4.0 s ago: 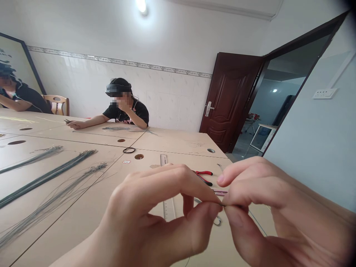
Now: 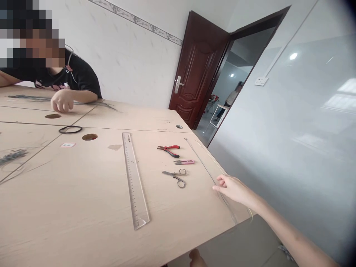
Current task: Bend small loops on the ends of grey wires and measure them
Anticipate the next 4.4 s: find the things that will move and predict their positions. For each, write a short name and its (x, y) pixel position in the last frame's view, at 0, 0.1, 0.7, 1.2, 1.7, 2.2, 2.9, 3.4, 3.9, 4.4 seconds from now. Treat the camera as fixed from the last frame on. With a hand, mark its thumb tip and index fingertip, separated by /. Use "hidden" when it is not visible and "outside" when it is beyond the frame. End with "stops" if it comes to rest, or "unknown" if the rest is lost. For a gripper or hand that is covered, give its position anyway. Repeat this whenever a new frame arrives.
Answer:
right hand: (215, 187)/(217, 184) (220, 200)/(221, 190) (174, 191)/(174, 180) (140, 187)/(139, 174) (154, 175)/(151, 168) (147, 182)/(145, 178) stops

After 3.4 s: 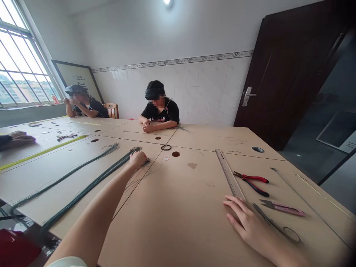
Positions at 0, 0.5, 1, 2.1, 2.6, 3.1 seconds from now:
left hand: (147, 158)/(145, 156) (148, 158)/(146, 155) (148, 159)/(146, 156) (149, 158)/(147, 156) (138, 159)/(137, 158) (142, 160)/(142, 158)

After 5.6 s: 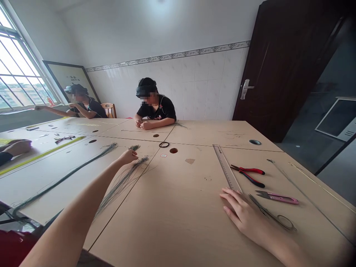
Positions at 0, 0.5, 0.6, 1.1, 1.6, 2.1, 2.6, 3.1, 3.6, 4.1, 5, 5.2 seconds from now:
thin grey wire: hidden hidden hidden (118, 171) (121, 136) (155, 123) (207, 180) (211, 182) stops
left hand: (139, 152)/(139, 151) (140, 154)/(140, 154) (140, 154)/(141, 154) (144, 144)/(144, 144) (142, 92)/(142, 93) (169, 68)/(170, 62) (241, 191)/(234, 188) (245, 201)/(242, 201) (249, 205)/(247, 208) (243, 203)/(239, 210) (244, 207)/(241, 214) (244, 207)/(244, 214)
right hand: (225, 205)/(219, 197) (225, 206)/(219, 198) (226, 206)/(219, 198) (225, 205)/(219, 197) (227, 206)/(220, 201) (229, 210)/(223, 206) (252, 189)/(239, 191) (250, 195)/(249, 206) (248, 198)/(254, 210) (246, 201)/(243, 204) (249, 205)/(248, 210) (250, 207)/(250, 213)

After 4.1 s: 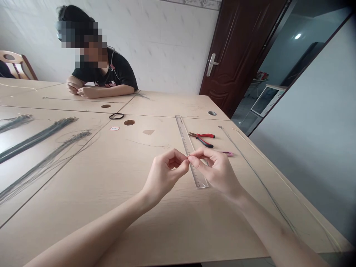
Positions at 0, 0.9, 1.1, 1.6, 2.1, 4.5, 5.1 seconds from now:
clear plastic ruler: (189, 149) (189, 149) (189, 149) (189, 149) (189, 149) hidden (164, 133)
thin grey wire: (156, 147) (157, 148) (157, 148) (157, 148) (158, 148) (132, 157) (126, 148)
left hand: (189, 161)/(185, 168) (189, 164)/(185, 171) (189, 164)/(188, 170) (191, 162)/(189, 169) (192, 161)/(191, 169) (98, 120)/(105, 123) (64, 120)/(70, 122)
right hand: (191, 158)/(188, 162) (194, 161)/(192, 166) (194, 163)/(193, 168) (196, 162)/(193, 165) (197, 162)/(196, 169) unknown

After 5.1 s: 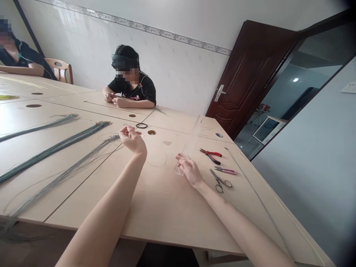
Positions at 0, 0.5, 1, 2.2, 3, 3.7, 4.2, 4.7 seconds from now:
clear plastic ruler: (189, 145) (258, 127) (257, 157) (245, 161) stops
thin grey wire: (159, 152) (169, 153) (182, 154) (188, 154) stops
left hand: (127, 126)/(129, 128) (194, 154)/(194, 160) (206, 160)/(206, 166) (209, 159)/(209, 165) stops
right hand: (180, 157)/(177, 155) (210, 150)/(212, 143) (226, 161)/(227, 160) (223, 163)/(225, 161) stops

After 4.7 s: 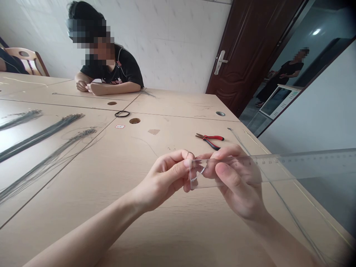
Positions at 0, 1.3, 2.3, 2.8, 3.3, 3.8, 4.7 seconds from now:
clear plastic ruler: (273, 168) (277, 167) (187, 170) (188, 171) stops
thin grey wire: (155, 154) (155, 153) (149, 149) (150, 149) (156, 155) stops
left hand: (194, 160)/(192, 171) (191, 155)/(189, 170) (180, 145)/(180, 159) (184, 146)/(182, 161) (195, 158)/(192, 171) (194, 166)/(194, 175) (197, 169)/(197, 177)
right hand: (219, 166)/(220, 161) (222, 163)/(221, 165) (187, 180)/(195, 198) (188, 179)/(202, 192) (204, 153)/(204, 173) (208, 165)/(210, 179) (208, 166)/(208, 175)

